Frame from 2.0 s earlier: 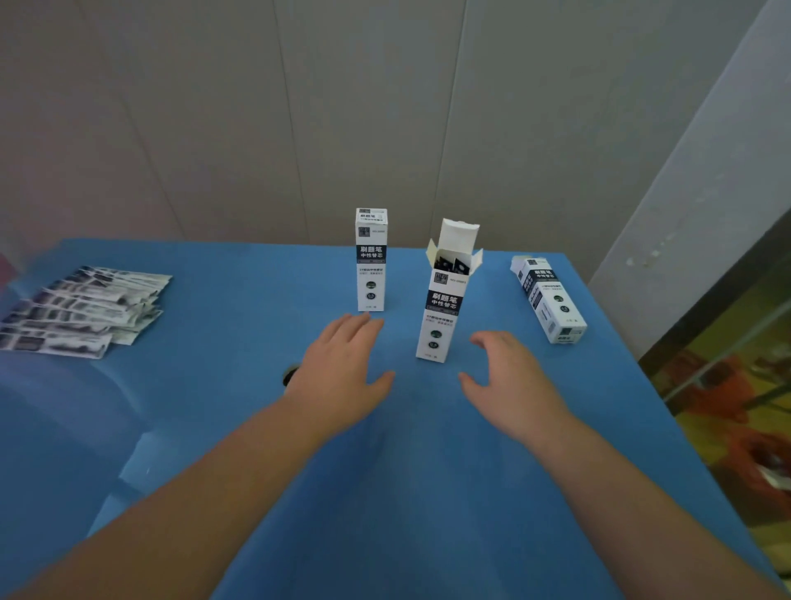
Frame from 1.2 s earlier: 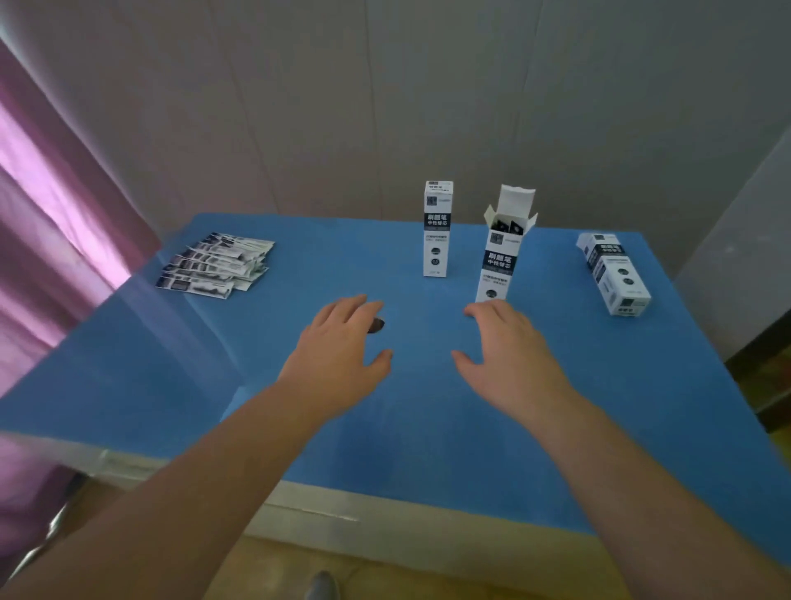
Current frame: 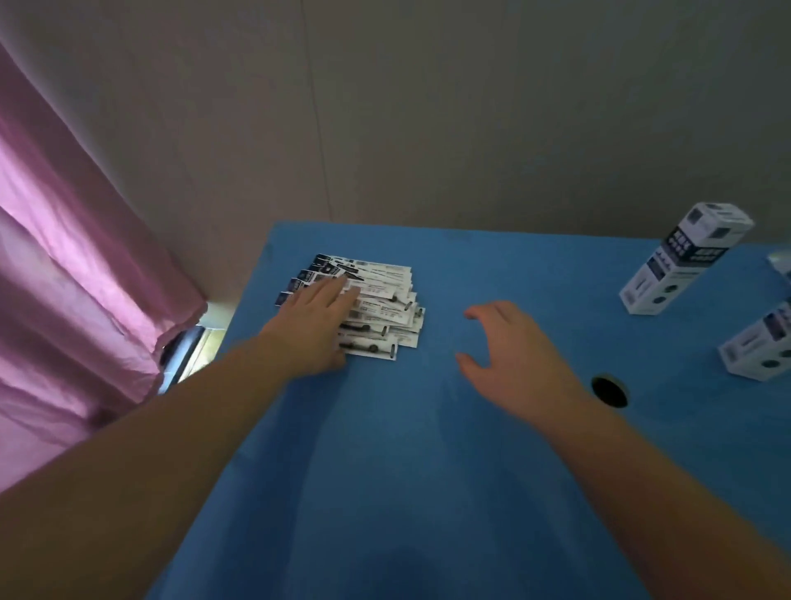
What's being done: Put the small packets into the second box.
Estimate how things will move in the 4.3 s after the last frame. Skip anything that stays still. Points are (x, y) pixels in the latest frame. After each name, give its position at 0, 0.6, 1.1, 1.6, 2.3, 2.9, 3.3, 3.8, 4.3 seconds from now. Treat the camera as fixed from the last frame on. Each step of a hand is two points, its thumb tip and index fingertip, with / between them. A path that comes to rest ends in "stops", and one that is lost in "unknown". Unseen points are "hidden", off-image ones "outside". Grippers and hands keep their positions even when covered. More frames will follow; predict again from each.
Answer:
open white and black carton: (761, 344) (761, 344) (761, 344) (761, 344) (761, 344) (761, 344) (761, 344) (761, 344) (767, 312)
large bunch of refill packets: (352, 328) (355, 310) (352, 312) (355, 313) (450, 350) (720, 412) outside outside outside
left hand: (343, 357)/(354, 284) (354, 328)/(370, 296) (352, 318)/(363, 308) (358, 321)/(361, 315) (452, 349)/(450, 358) (682, 416)/(675, 416) outside outside/(789, 382) outside/(789, 292)
right hand: (460, 352)/(468, 312) (456, 341)/(464, 304) (464, 351)/(472, 311) (489, 357)/(496, 315) (599, 377)/(603, 332) outside outside outside outside

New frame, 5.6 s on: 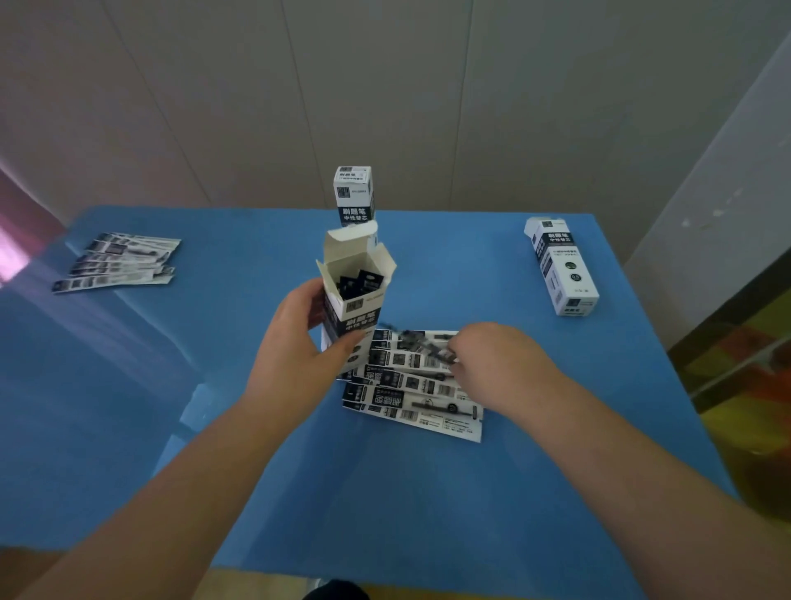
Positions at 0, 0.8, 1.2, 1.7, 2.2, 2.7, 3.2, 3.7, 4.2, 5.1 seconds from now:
open white and black carton: (353, 309) (353, 319) (356, 323) (358, 322) (359, 318) (363, 320) (356, 317) (352, 318) (351, 315) (357, 327)
small bunch of refill packets: (439, 353) (506, 230) (454, 212) (415, 204) (395, 270) (378, 296) hidden hidden hidden hidden
small bunch of refill packets: hidden hidden hidden hidden hidden hidden hidden (427, 349) (465, 266) (385, 266)
left hand: (360, 335)/(340, 290) (358, 352)/(342, 304) (362, 352)/(351, 308) (363, 352)/(351, 304) (368, 346)/(354, 299) (370, 349)/(354, 303) (358, 350)/(341, 301) (354, 351)/(339, 302) (355, 350)/(341, 304) (363, 354)/(355, 302)
right hand: (463, 360)/(467, 370) (463, 225)/(467, 223) (406, 230)/(406, 226) (370, 229)/(374, 225) (370, 280)/(377, 266) (370, 290)/(364, 286) (424, 372)/(446, 370) (440, 357)/(458, 368) (444, 276)/(446, 269) (368, 287)/(368, 278)

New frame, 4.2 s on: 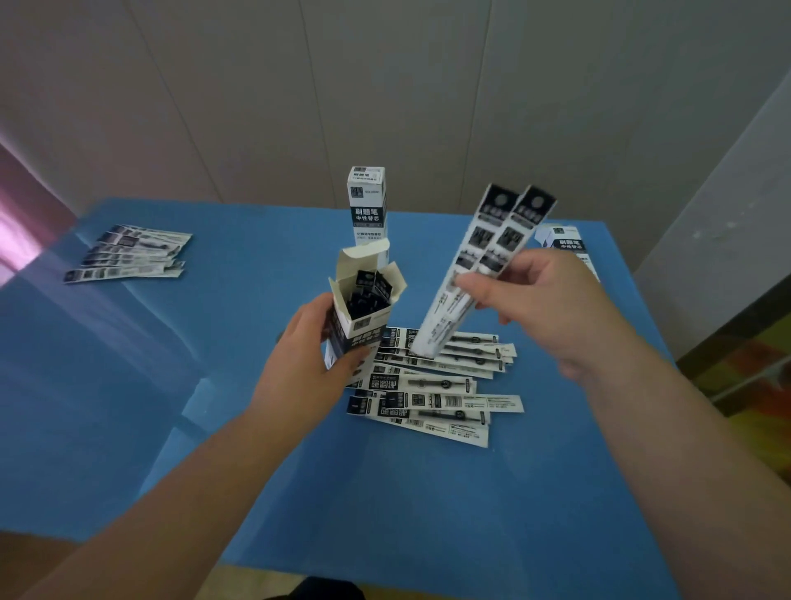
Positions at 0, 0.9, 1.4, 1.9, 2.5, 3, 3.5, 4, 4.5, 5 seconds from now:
open white and black carton: (361, 314) (367, 326) (364, 322) (366, 324) (363, 314) (363, 319) (365, 317) (372, 317) (372, 330) (372, 326)
small bunch of refill packets: (480, 270) (398, 267) (389, 287) (378, 302) hidden hidden hidden hidden hidden hidden
small bunch of refill packets: hidden hidden hidden hidden hidden (432, 354) (462, 315) (481, 228) (450, 219) (426, 221)
left hand: (364, 349)/(351, 303) (372, 354)/(366, 302) (370, 353)/(358, 301) (374, 355)/(362, 304) (366, 350)/(349, 301) (367, 352)/(352, 300) (368, 352)/(353, 304) (377, 353)/(363, 301) stops
right hand: (458, 278)/(460, 272) (380, 287)/(381, 278) (372, 291)/(377, 270) (388, 284)/(389, 289) (440, 351)/(447, 345) (457, 357)/(453, 366) (449, 318)/(453, 328) (460, 240)/(451, 240) (423, 233)/(421, 234) (396, 241)/(397, 245)

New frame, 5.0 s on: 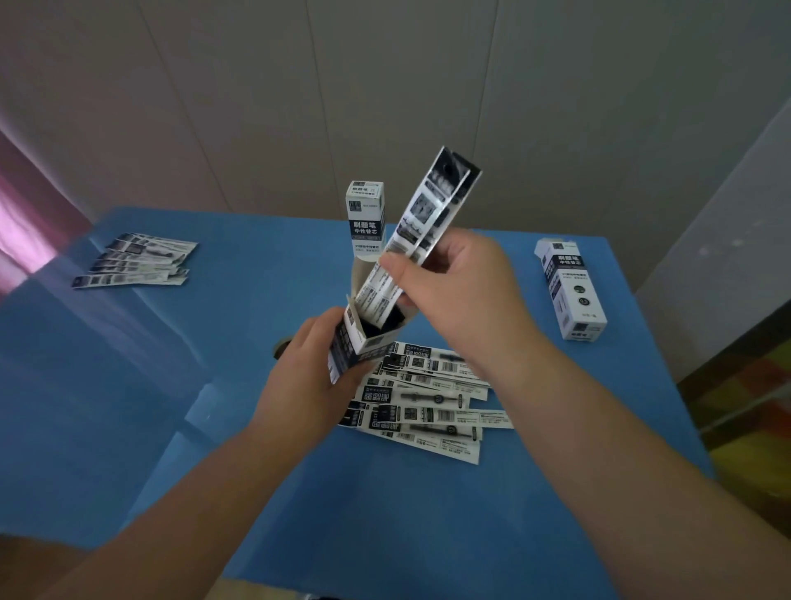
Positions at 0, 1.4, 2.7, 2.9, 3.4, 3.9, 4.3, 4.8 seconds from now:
open white and black carton: (363, 339) (360, 340) (350, 328) (352, 327) (356, 328) (359, 343) stops
small bunch of refill packets: (415, 238) (372, 310) hidden hidden hidden hidden hidden hidden
small bunch of refill packets: hidden hidden (425, 359) (436, 327) (465, 280) (443, 229) (404, 273) (381, 298)
right hand: (385, 256)/(387, 260) (370, 311)/(378, 325) (454, 369)/(449, 378) (445, 337)/(450, 354) (452, 279)/(448, 274) (429, 232)/(422, 241) (380, 292)/(380, 305) (363, 306)/(380, 325)

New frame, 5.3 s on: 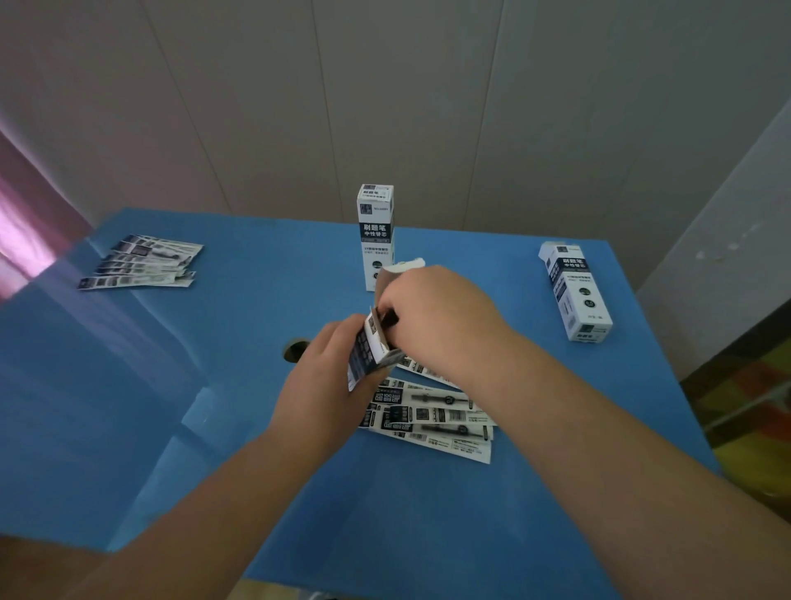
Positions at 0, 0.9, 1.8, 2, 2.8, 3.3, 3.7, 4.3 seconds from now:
open white and black carton: (372, 346) (370, 335) (373, 334) (369, 330) (364, 340) (359, 340) stops
pair of refill packets: hidden (431, 364) (442, 343) (455, 323) (436, 247) (390, 269) (386, 278) (363, 294)
left hand: (384, 371)/(374, 323) (376, 368)/(361, 320) (375, 367)/(365, 319) (368, 364)/(358, 317) (368, 367)/(361, 321) (363, 367)/(357, 318) (363, 365)/(358, 323) (361, 366)/(359, 316)
right hand: (400, 319)/(392, 329) (444, 371)/(451, 379) (477, 360)/(466, 362) (471, 332)/(468, 342) (397, 261)/(401, 264) (363, 283)/(369, 289) (364, 306)/(370, 327) (347, 318)/(367, 325)

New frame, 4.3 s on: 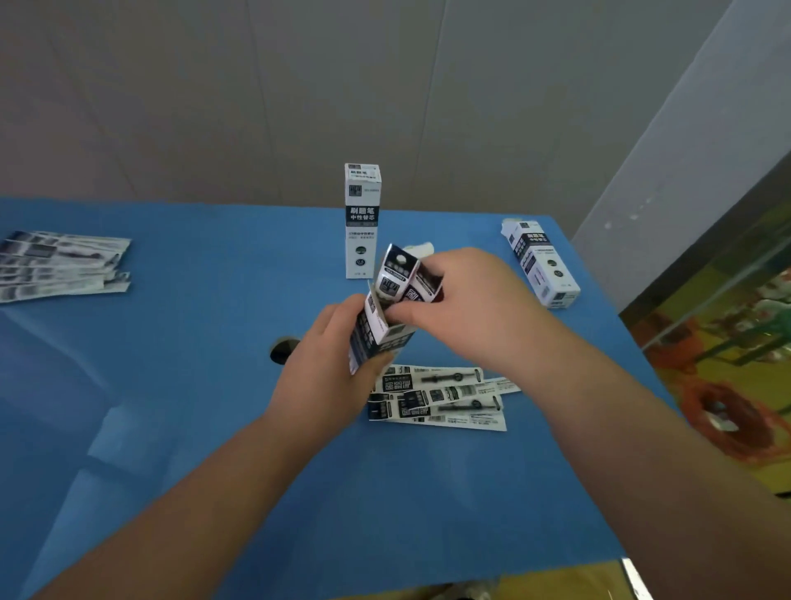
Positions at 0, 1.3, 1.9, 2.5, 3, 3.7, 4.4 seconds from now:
open white and black carton: (379, 330) (370, 311) (366, 315) (378, 320) stops
large bunch of refill packets: (439, 397) (439, 397) (434, 359) (452, 363) stops
pair of refill packets: hidden hidden (437, 347) (508, 268) (588, 228) (440, 237) (398, 269)
left hand: (390, 358)/(380, 306) (375, 345)/(359, 293) (374, 348)/(352, 295) (382, 352)/(364, 299) (381, 353)/(364, 303) (387, 348)/(365, 297) (387, 347)/(369, 299)
right hand: (384, 309)/(413, 314) (436, 409)/(435, 376) (450, 349)/(457, 360) (488, 277)/(485, 281) (547, 220)/(536, 232) (418, 261)/(420, 288) (389, 293)/(412, 297)

